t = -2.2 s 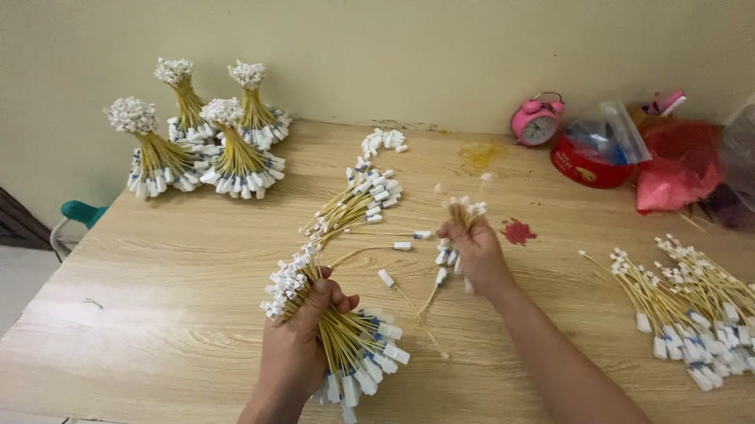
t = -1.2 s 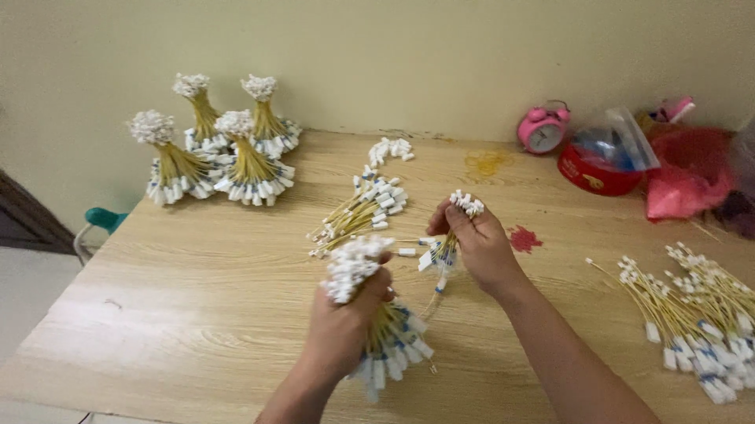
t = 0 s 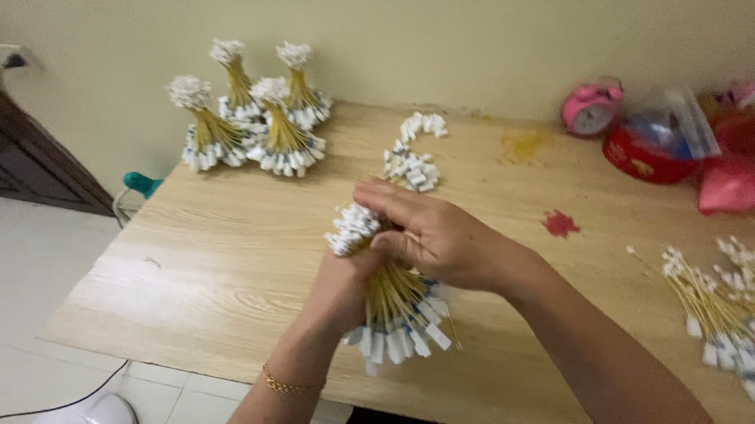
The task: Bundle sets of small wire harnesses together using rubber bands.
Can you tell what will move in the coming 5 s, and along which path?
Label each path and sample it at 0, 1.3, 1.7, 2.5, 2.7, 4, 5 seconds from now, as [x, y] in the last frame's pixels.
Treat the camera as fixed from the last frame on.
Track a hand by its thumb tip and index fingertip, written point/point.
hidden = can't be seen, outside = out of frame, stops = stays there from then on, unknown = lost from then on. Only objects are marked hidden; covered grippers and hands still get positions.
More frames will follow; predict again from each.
large bundle of yellow wire harnesses: [385, 289] [347, 312] [339, 316] [342, 315] [342, 313] [412, 274] [324, 301]
few loose yellow wire harnesses: hidden [414, 227] [400, 229] [379, 205] [380, 203] [437, 240] hidden
small bunch of yellow wire harnesses: [408, 173] [408, 173] [408, 173] [408, 173] [408, 173] [408, 173] [386, 176]
left hand: [390, 234]/[393, 216] [325, 257]/[337, 256] [312, 264]/[325, 264] [318, 264]/[330, 264] [317, 262]/[329, 264] [426, 244]/[428, 237] [290, 248]/[305, 255]
right hand: [384, 228]/[364, 189] [418, 232]/[423, 228] [409, 233]/[423, 227] [380, 209]/[388, 198] [388, 211]/[393, 205] [432, 225]/[413, 237] [390, 179]/[375, 167]

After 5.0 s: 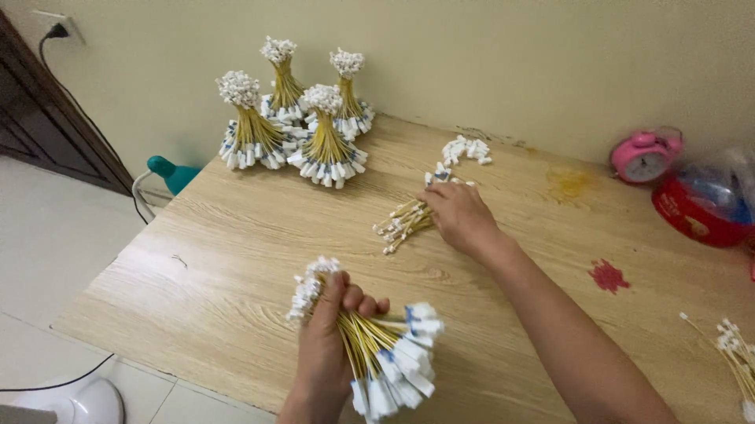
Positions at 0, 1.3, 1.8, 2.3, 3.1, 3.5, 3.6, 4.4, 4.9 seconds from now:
large bundle of yellow wire harnesses: [363, 338] [404, 350] [424, 359] [432, 363] [468, 341] [461, 340] [456, 338] [448, 372] [371, 346]
small bunch of yellow wire harnesses: [427, 207] [534, 189] [540, 245] [545, 252] [517, 297] hidden hidden hidden hidden
left hand: [334, 276]/[348, 285] [389, 291]/[402, 300] [414, 297]/[425, 307] [428, 301]/[432, 318] [508, 323]/[507, 295] [479, 324]/[480, 295] [467, 310]/[478, 274] [447, 309]/[449, 297] [352, 284]/[371, 287]
right hand: [434, 212]/[418, 197] [532, 162]/[530, 174] [532, 228]/[526, 229] [539, 222]/[528, 251] [506, 284]/[483, 264] [489, 309]/[484, 241] [475, 304]/[470, 241] [437, 283]/[402, 253] [462, 285]/[453, 277]

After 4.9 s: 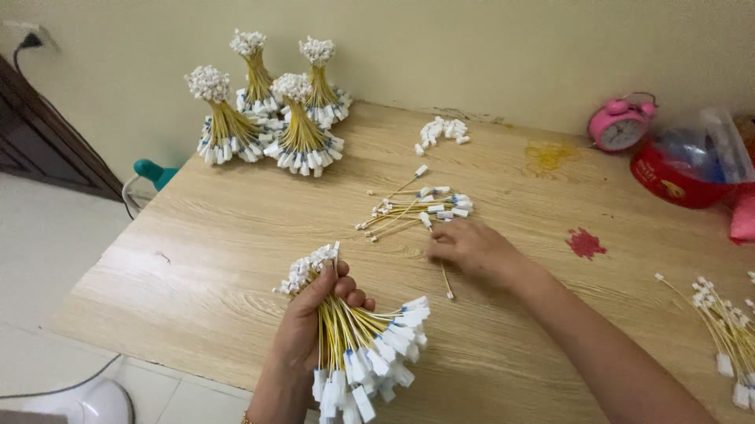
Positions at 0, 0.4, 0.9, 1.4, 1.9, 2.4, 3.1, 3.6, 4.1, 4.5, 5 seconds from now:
large bundle of yellow wire harnesses: [348, 327] [352, 323] [350, 320] [348, 323] [370, 319] [375, 325] [385, 320] [386, 265] [403, 251] [413, 257] [433, 268]
small bunch of yellow wire harnesses: [415, 211] [381, 203] [371, 196] [430, 213] [498, 211] [504, 223] [508, 218] [491, 227] [481, 230] [512, 224] [505, 236]
left hand: [325, 268]/[345, 269] [324, 269]/[344, 272] [327, 274]/[346, 271] [325, 270]/[343, 272] [351, 270]/[369, 271] [363, 273]/[381, 276] [383, 269]/[394, 264] [418, 213]/[416, 219] [440, 213]/[435, 220] [437, 227]/[438, 230] [458, 238]/[442, 203]
right hand: [441, 262]/[432, 255] [409, 234]/[413, 218] [388, 215]/[392, 198] [429, 210]/[438, 212] [485, 199]/[480, 200] [488, 187]/[474, 197] [483, 183]/[476, 188] [461, 200]/[457, 202] [452, 223]/[453, 220] [466, 186]/[457, 203] [466, 206]/[441, 196]

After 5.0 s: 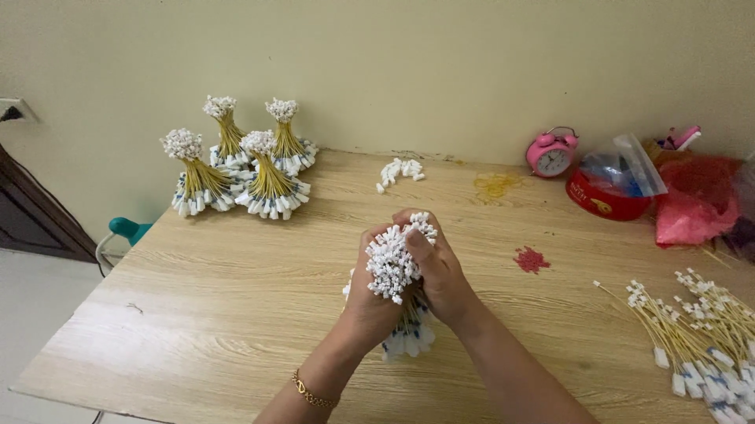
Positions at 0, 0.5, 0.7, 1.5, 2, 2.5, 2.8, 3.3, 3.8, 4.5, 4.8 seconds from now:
large bundle of yellow wire harnesses: [396, 289] [391, 286] [390, 283] [397, 295] [411, 302] [389, 283] [369, 270] [372, 277] [389, 267] [388, 278] [363, 262]
yellow rubber band: hidden hidden hidden hidden hidden hidden hidden [466, 195] [405, 231] [435, 254] [420, 245]
left hand: [417, 260]/[401, 229] [412, 261]/[413, 236] [398, 250]/[404, 241] [420, 270]/[422, 267] [411, 276]/[412, 266] [407, 258]/[404, 255] [377, 267]/[380, 273] [395, 271]/[397, 266] [401, 244]/[402, 237] [405, 271]/[410, 257] [400, 255]/[399, 241]
right hand: [417, 230]/[399, 224] [429, 233]/[396, 204] [412, 240]/[394, 209] [386, 303]/[391, 291] [418, 244]/[394, 220] [437, 174]/[422, 170] [495, 190]/[497, 188] [462, 195]/[475, 202] [410, 232]/[408, 241] [452, 240]/[448, 250] [436, 234]/[411, 208]

